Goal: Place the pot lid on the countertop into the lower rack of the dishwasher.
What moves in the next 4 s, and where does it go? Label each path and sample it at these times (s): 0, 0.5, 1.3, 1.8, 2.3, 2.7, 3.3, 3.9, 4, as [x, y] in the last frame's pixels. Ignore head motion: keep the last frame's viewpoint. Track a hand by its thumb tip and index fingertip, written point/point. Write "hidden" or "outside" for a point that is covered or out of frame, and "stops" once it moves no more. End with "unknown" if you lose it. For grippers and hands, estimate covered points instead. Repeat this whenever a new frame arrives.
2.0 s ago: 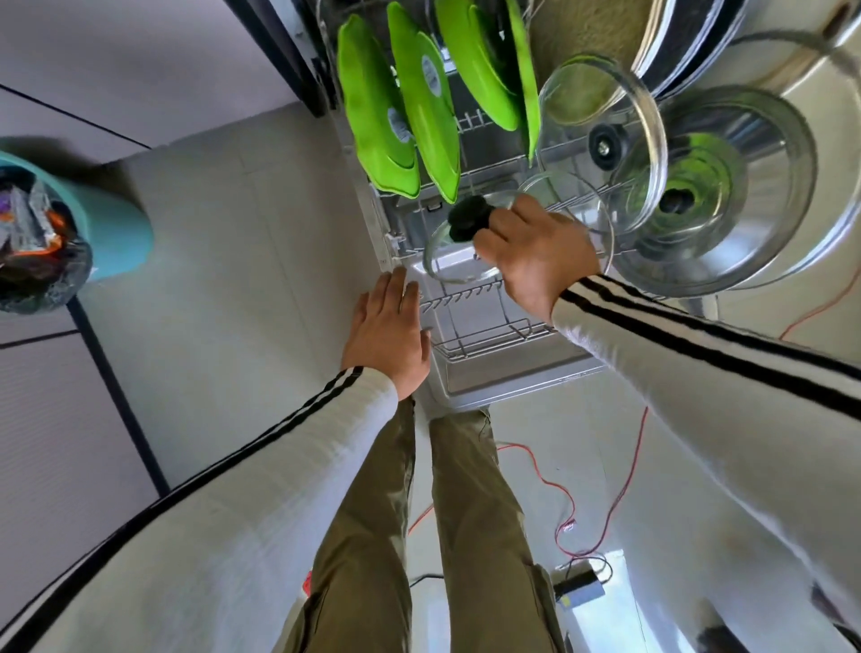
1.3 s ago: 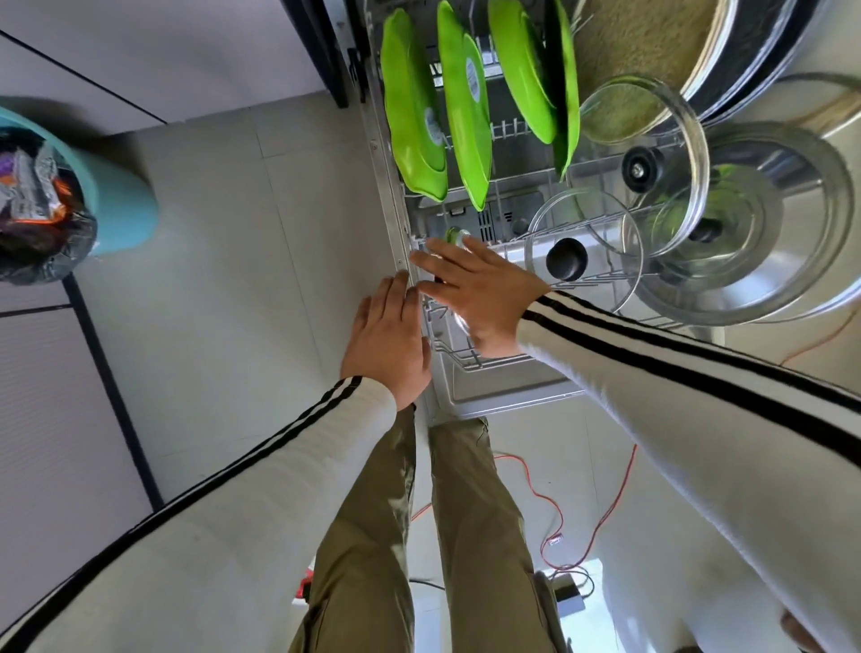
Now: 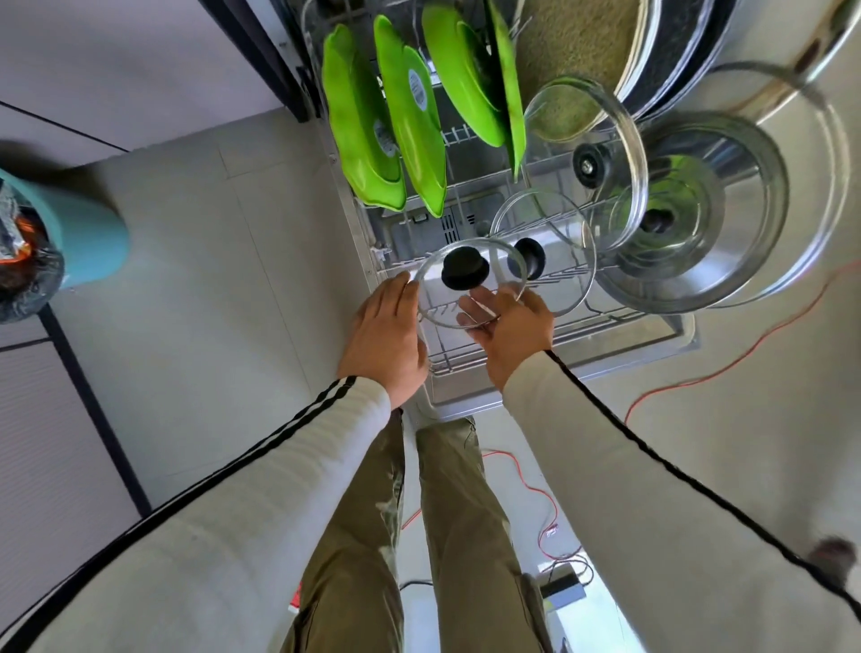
small glass pot lid with black knob: [468, 280] [430, 281] [442, 280] [440, 281] [460, 272] [461, 273] [468, 272] [421, 281] [427, 280]
left hand: [417, 336]/[412, 278] [395, 306]/[388, 254] [390, 312]/[393, 256] [395, 317]/[393, 266] [417, 314]/[409, 260] [465, 290]/[448, 227] [481, 252]/[453, 222] [394, 276]/[407, 257] [404, 273]/[421, 252]
right hand: [498, 293]/[496, 282] [436, 326]/[421, 311] [441, 327]/[434, 318] [440, 325]/[431, 315] [473, 314]/[457, 310] [463, 305]/[465, 311] [473, 319]/[472, 318] [419, 326]/[418, 326] [423, 327]/[420, 326]

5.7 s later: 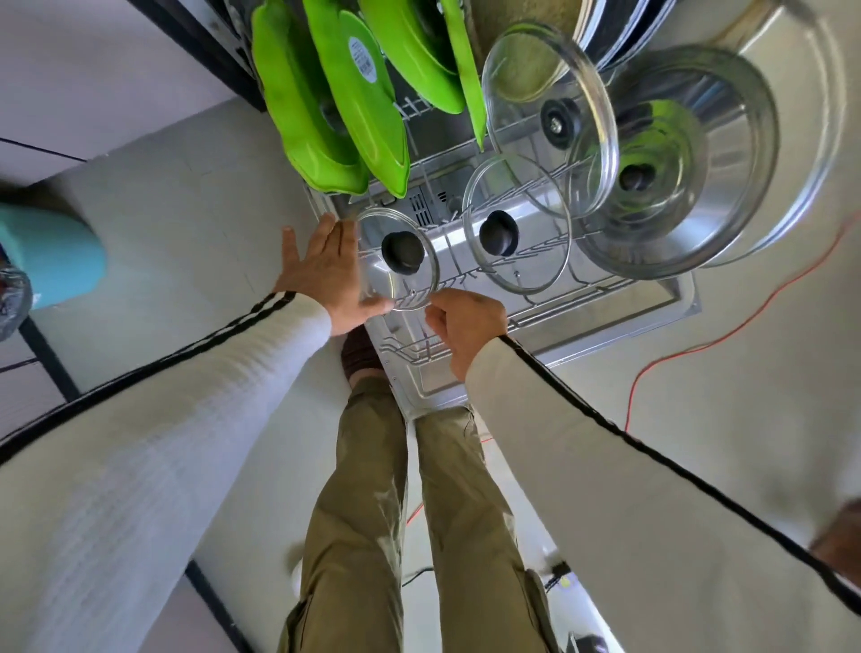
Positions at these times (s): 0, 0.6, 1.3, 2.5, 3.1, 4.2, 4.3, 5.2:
wire lower dishwasher rack: [474, 141] [474, 141] [474, 141] [493, 55] outside outside stops
left hand: [391, 293]/[345, 214] [365, 297]/[350, 224] [364, 568]/[336, 459] [552, 291]/[520, 228] [472, 126]/[456, 8] [441, 73]/outside [460, 148]/[454, 54] [509, 401]/[505, 348]
right hand: [433, 308]/[440, 304] [439, 313]/[430, 310] [546, 520]/[535, 428] [572, 280]/[575, 205] [529, 100]/outside [539, 52]/outside [568, 109]/[535, 21] [598, 352]/[569, 323]

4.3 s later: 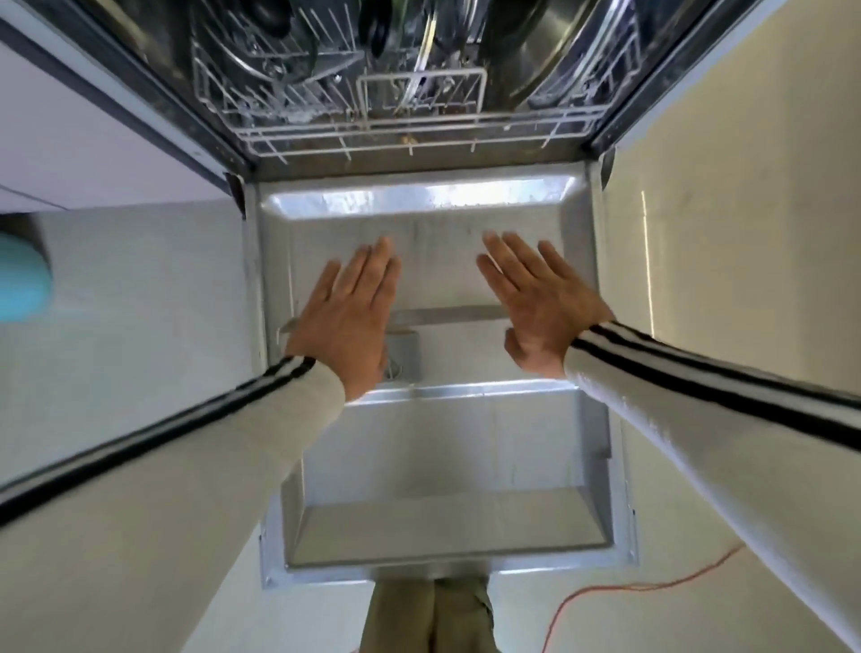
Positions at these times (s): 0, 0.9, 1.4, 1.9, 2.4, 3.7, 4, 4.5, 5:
stainless steel dishwasher door: [433, 357] [433, 357] [428, 372] [435, 398] [448, 474] hidden hidden outside outside
left hand: [381, 334]/[392, 253] [387, 609]/[393, 547] [357, 561]/[384, 525] outside/[357, 604] unknown
right hand: [503, 330]/[482, 247] [503, 585]/[476, 538] [495, 548]/[480, 516] [530, 643]/[507, 588] outside unknown

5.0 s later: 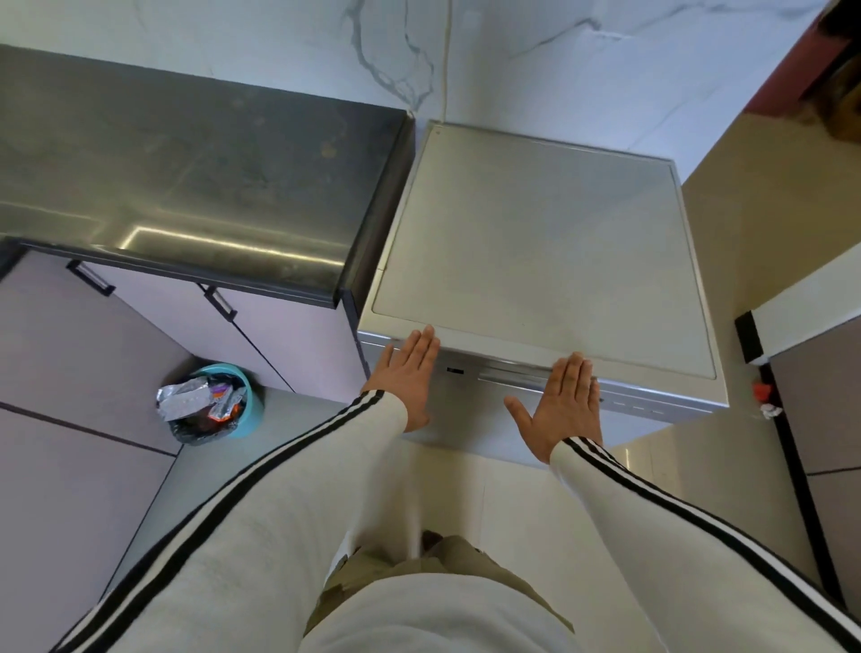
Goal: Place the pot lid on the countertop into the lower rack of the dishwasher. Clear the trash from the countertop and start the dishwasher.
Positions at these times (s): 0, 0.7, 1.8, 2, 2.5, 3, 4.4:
white and green wrapper: hidden outside outside outside outside [116, 381] [182, 422]
left hand: [428, 413]/[431, 335] [143, 350]/[132, 296] outside outside outside [92, 475]/[91, 440] [202, 458]/[180, 433]
right hand: [512, 395]/[567, 360] [226, 361]/[263, 318] outside outside [68, 343]/[45, 334] [181, 408]/[173, 390] [187, 417]/[190, 410]

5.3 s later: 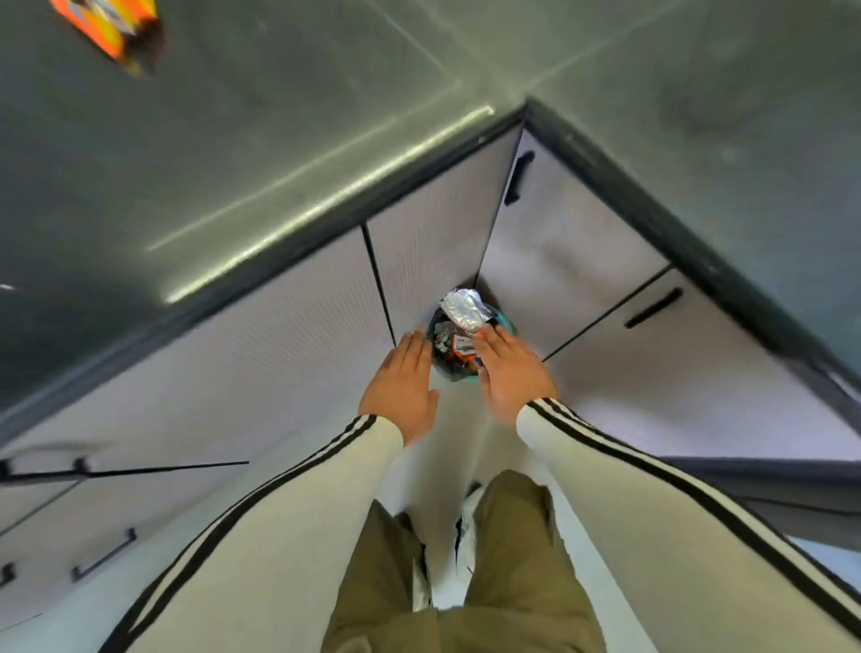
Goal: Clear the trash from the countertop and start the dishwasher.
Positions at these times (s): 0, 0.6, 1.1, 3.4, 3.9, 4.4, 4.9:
orange snack wrapper: [110, 22] [110, 22] [110, 22] [487, 343] [479, 337] stops
left hand: [438, 383]/[423, 332] [272, 258]/[231, 190] [191, 126]/[106, 93] [428, 390]/[429, 356] [442, 381]/[435, 357] [459, 377]/[453, 343] [473, 294]/[461, 243]
right hand: [482, 367]/[479, 334] [348, 239]/[340, 185] [179, 57]/outside [480, 360]/[486, 342] [473, 362]/[476, 346] [500, 365]/[500, 349] [519, 293]/[520, 266]

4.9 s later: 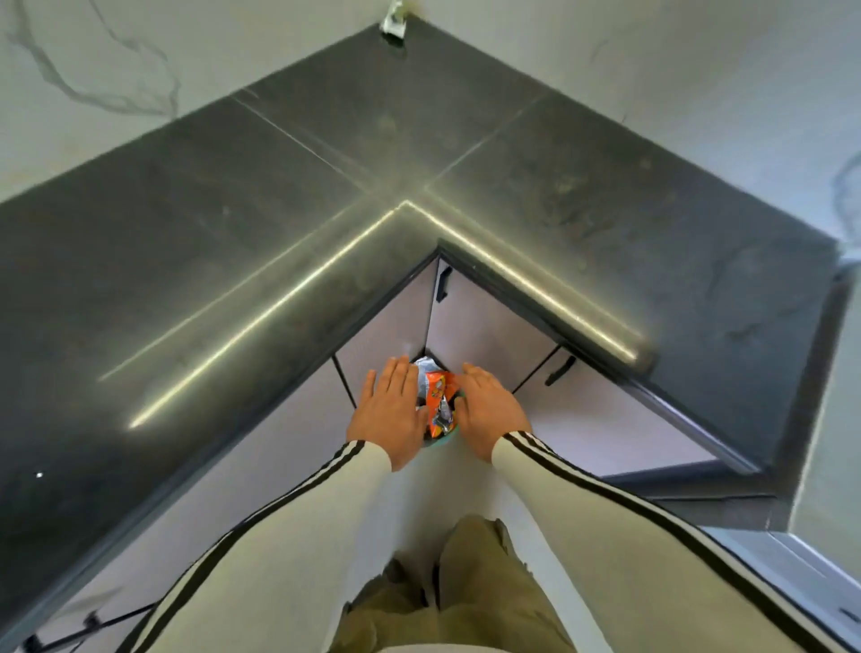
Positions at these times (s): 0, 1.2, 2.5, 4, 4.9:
small silver foil wrapper: [394, 20] [394, 20] [408, 89] [463, 395] [411, 411]
left hand: [426, 398]/[411, 359] [404, 132]/[377, 75] [391, 139]/[383, 85] [426, 436]/[408, 423] [408, 431]/[397, 416]
right hand: [459, 392]/[456, 369] [416, 78]/[422, 71] [414, 102]/[405, 100] [476, 410]/[465, 407] [421, 416]/[413, 411]

